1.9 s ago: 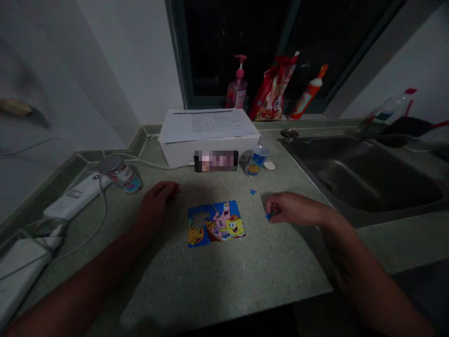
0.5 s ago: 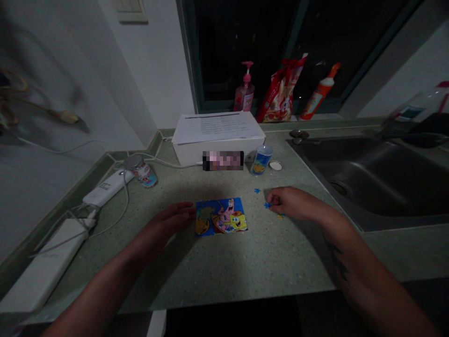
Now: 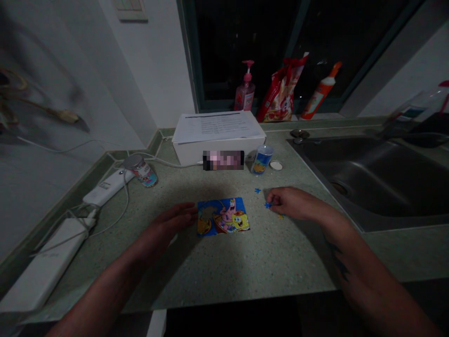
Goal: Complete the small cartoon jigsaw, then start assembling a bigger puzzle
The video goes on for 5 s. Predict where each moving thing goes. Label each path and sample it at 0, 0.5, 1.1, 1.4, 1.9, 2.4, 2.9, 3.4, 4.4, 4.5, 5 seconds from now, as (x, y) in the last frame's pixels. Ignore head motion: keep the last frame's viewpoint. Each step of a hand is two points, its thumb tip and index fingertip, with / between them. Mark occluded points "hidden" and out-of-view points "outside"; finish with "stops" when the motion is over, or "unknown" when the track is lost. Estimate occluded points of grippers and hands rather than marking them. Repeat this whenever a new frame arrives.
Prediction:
blue jigsaw piece: (267, 205) (268, 205) (262, 199) (258, 195) stops
blue jigsaw piece: hidden hidden hidden (279, 207) (279, 207) (279, 207) (279, 207) (259, 198) (255, 200) stops
blue and yellow jigsaw piece: (282, 217) (282, 217) (282, 217) (282, 217) (282, 217) (282, 217) (282, 217) (282, 217) (277, 216) (275, 213) (273, 203)
left hand: (192, 214)/(196, 207) (195, 215)/(200, 208) (194, 181)/(192, 179) (191, 185)/(191, 184) stops
right hand: (274, 208)/(269, 206) (273, 208)/(269, 206) (268, 203)/(264, 201) (283, 195)/(279, 195) (289, 192)/(284, 194) (298, 207)/(292, 206) (287, 209)/(278, 208) (268, 199)/(261, 198) (280, 218)/(281, 219) (276, 213)/(277, 214) (295, 210)/(293, 206)

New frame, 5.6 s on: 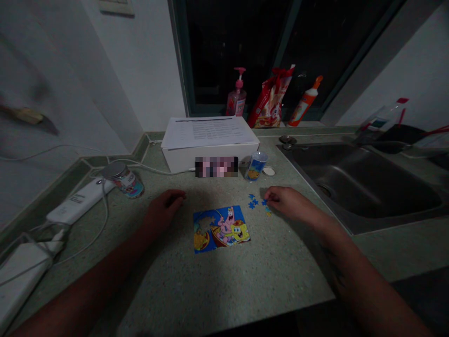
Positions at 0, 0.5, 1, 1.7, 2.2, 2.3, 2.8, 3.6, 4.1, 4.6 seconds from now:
blue jigsaw piece: (252, 206) (252, 206) (252, 206) (252, 206) (252, 206) (252, 206) (249, 207) (251, 210) (237, 206) (210, 212)
blue jigsaw piece: (265, 202) (254, 199) stops
left hand: (182, 198)/(184, 196) (183, 199)/(185, 196) (183, 200)/(186, 198) (183, 200)/(185, 198) (182, 200)/(186, 198) (183, 200)/(185, 198) (182, 200)/(185, 197) (183, 199)/(185, 198) (185, 203)/(188, 200) (202, 220)/(205, 216)
right hand: (270, 203)/(265, 203) (258, 198)/(255, 198) (249, 204)/(241, 197) (259, 195)/(248, 196) (252, 209)/(243, 207) (253, 209)/(244, 207) (255, 210)/(245, 207) (256, 213)/(252, 211) (241, 206)/(238, 207) (209, 213)/(212, 211)

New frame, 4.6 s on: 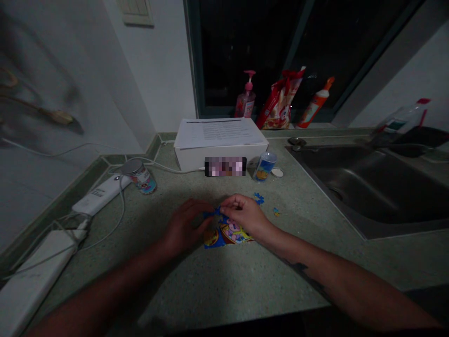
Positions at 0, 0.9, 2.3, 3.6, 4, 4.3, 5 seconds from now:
left hand: (211, 217)/(214, 213) (216, 218)/(217, 216) (215, 220)/(218, 221) (185, 187)/(185, 191) stops
right hand: (218, 210)/(221, 209) (232, 209)/(226, 210) (228, 225)/(224, 224) (275, 191)/(272, 195) (273, 194)/(270, 198) (272, 194)/(268, 199) unknown

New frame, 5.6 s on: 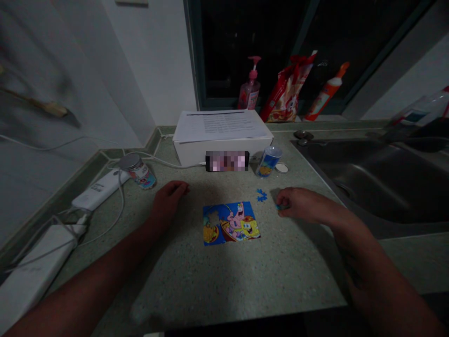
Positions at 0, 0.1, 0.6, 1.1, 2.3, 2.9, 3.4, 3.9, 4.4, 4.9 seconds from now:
blue and yellow jigsaw piece: (279, 208) (280, 208) (278, 207) (248, 202) (215, 209) (215, 211) (213, 212) (211, 216) stops
left hand: (187, 185)/(188, 188) (187, 185)/(187, 188) (187, 185)/(188, 188) (190, 188)/(190, 190) (209, 212)/(213, 212) (209, 215)/(212, 214) (210, 215)/(211, 215) (207, 211)/(208, 210) (207, 213)/(210, 211) (206, 206)/(207, 205)
right hand: (282, 212)/(277, 207) (281, 212)/(276, 206) (282, 211)/(279, 208) (249, 200)/(244, 199) (219, 211)/(219, 209) (217, 212)/(214, 210) (215, 218)/(213, 216) stops

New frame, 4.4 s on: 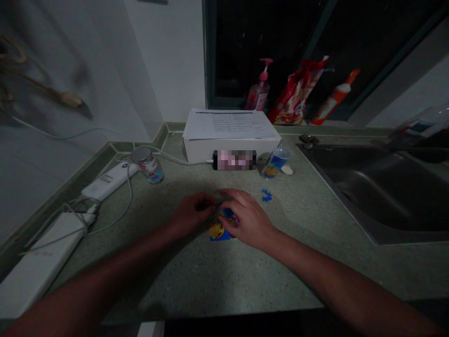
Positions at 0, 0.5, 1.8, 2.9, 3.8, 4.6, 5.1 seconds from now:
left hand: (214, 210)/(216, 208) (213, 203)/(213, 201) (201, 190)/(203, 189) stops
right hand: (222, 216)/(221, 211) (223, 215)/(222, 210) (223, 222)/(220, 218) (221, 222)/(219, 223) (240, 202)/(227, 200) (282, 189)/(273, 188) (275, 195)/(268, 197)

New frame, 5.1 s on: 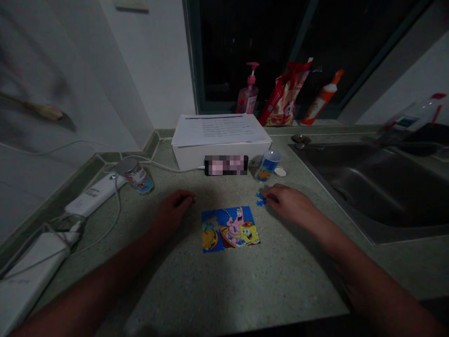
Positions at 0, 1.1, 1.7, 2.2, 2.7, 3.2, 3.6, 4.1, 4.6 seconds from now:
blue jigsaw piece with pale mark: (259, 195) (259, 195) (259, 195) (259, 195) (259, 194) (259, 195) (260, 192) (247, 200) (244, 203)
right hand: (270, 199)/(263, 200) (268, 199)/(262, 201) (273, 197)/(265, 200) (266, 196)/(260, 195) (261, 197)/(256, 195) (261, 198)/(260, 196) (264, 193)/(254, 189) (249, 200)/(242, 197) (246, 204)/(240, 199)

